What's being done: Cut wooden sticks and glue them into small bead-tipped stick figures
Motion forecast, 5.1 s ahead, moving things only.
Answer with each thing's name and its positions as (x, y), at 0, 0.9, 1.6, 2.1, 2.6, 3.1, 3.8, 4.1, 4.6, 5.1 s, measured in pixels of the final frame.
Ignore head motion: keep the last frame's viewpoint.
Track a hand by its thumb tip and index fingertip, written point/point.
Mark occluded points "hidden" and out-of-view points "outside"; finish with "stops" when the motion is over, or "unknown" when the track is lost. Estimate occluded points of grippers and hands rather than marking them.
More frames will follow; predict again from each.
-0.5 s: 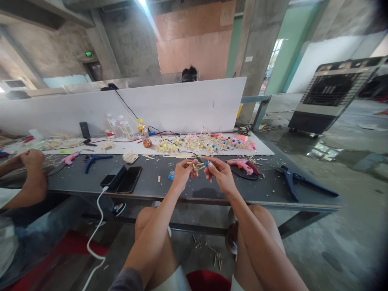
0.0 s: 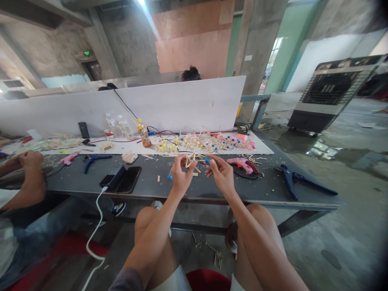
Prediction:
wooden stick figure with blue bead head: (194, 160) (196, 162) (197, 165) (197, 165) (198, 166) (199, 166) (200, 166) (199, 164) stops
left hand: (196, 162)/(187, 157) (197, 163)/(189, 158) (197, 161)/(192, 160) (197, 159)/(195, 164) (201, 160)/(200, 169) (202, 161)/(200, 168) (201, 161)/(199, 166) (200, 165)/(194, 163) (197, 166)/(188, 160) (198, 170)/(190, 161)
right hand: (211, 160)/(208, 155) (216, 157)/(205, 160) (208, 167)/(206, 158) (208, 167)/(206, 157) (208, 165)/(204, 161) (207, 166)/(205, 161) (207, 166)/(206, 157) (207, 166)/(208, 158) (209, 166)/(209, 159) (211, 166)/(208, 158)

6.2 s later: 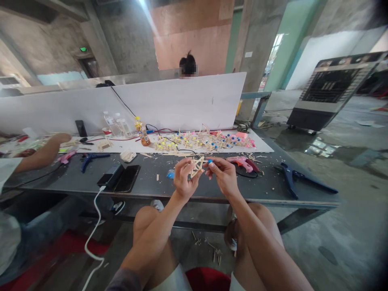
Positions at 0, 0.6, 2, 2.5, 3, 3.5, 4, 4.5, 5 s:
wooden stick figure with blue bead head: (198, 165) (196, 163) (195, 162) (194, 162) (188, 162) (191, 166) (205, 168) (207, 177) (207, 177)
left hand: (201, 171)/(195, 166) (200, 169)/(191, 161) (196, 164)/(189, 157) (197, 164)/(190, 157) (187, 158)/(184, 157) (190, 162)/(186, 163) (172, 165)/(173, 166) (157, 174)/(158, 173) (135, 176)/(127, 174)
right hand: (210, 164)/(207, 159) (208, 166)/(208, 157) (214, 160)/(205, 160) (213, 163)/(205, 162) (207, 163)/(207, 160) (195, 171)/(194, 172) (210, 173)/(209, 177) (213, 180)/(212, 184) (213, 181)/(212, 184)

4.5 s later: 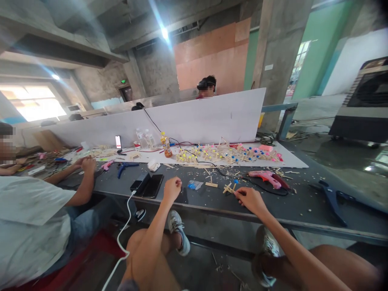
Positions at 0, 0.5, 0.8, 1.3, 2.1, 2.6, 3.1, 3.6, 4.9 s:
small clear bag of blue clay: (195, 185) (195, 185) (195, 185) (195, 185) (195, 185) (195, 185) (195, 185) (195, 185) (201, 180)
left hand: (179, 183)/(180, 182) (160, 183)/(154, 180) (162, 183)/(154, 177) (165, 183)/(155, 177) (160, 176)/(151, 175) unknown
right hand: (235, 192)/(234, 197) (235, 194)/(234, 197) (235, 193)/(234, 197) (236, 194)/(235, 197) (242, 203)/(242, 202) (242, 196)/(245, 209) (244, 198)/(247, 211) (240, 198)/(244, 211) (235, 167)/(228, 174)

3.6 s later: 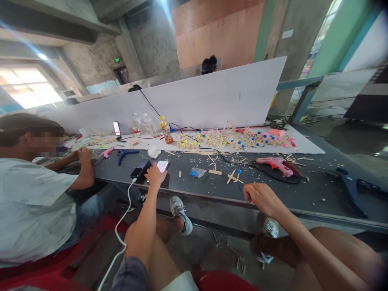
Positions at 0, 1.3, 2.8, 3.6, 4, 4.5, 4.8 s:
small clear bag of blue clay: (198, 173) (200, 169) (213, 168) (212, 166) (215, 165) (212, 164) (209, 167)
left hand: (165, 171)/(155, 163) (200, 176)/(201, 166) (217, 170)/(219, 159) (214, 169)/(212, 157) (210, 162)/(209, 159) (213, 175)/(214, 179) (201, 158)/(203, 164)
right hand: (247, 188)/(250, 201) (244, 155)/(235, 163) (221, 168)/(215, 166) (219, 169)/(209, 167) (222, 167)/(213, 165) (215, 173)/(210, 170) (210, 170)/(207, 169)

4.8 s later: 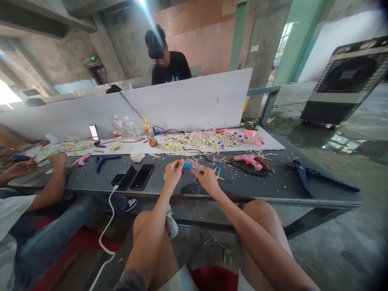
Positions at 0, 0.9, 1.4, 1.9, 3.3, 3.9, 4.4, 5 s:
small clear bag of blue clay: (190, 167) (193, 169) (179, 170) stops
small blue clay ball: hidden hidden (212, 158) (220, 156) hidden hidden hidden hidden
left hand: (183, 159)/(186, 164) (192, 166)/(191, 169) (176, 169)/(177, 172) (166, 161)/(170, 165) (215, 167)/(218, 163) (205, 164)/(215, 157) (204, 170)/(217, 162) (202, 181)/(217, 173)
right hand: (193, 170)/(189, 169) (194, 168)/(192, 168) (212, 157)/(210, 155) (223, 152)/(217, 155) (209, 158)/(208, 144) (195, 177)/(195, 156) (194, 183)/(193, 160) (193, 205)/(191, 175)

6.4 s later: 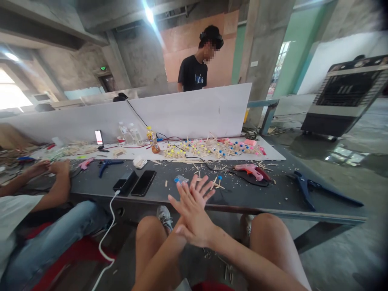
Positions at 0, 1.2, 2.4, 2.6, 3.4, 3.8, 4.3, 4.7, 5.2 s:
small blue clay ball: hidden hidden hidden hidden (200, 202) (195, 197) (215, 176) (229, 177) (238, 178)
left hand: (188, 187)/(196, 173) (192, 181)/(202, 174) (195, 184)/(211, 178) (189, 183)/(207, 177) (192, 183)/(206, 179) (182, 179)/(195, 174) (188, 173)/(192, 171) (204, 180)/(209, 178) (213, 182)/(214, 185)
right hand: (177, 226)/(171, 192) (181, 210)/(178, 181) (188, 197)/(188, 174) (180, 211)/(180, 182) (204, 181)/(196, 165) (193, 200)/(190, 196) (216, 172)/(211, 177) (232, 173)/(228, 179) (237, 178)/(235, 176)

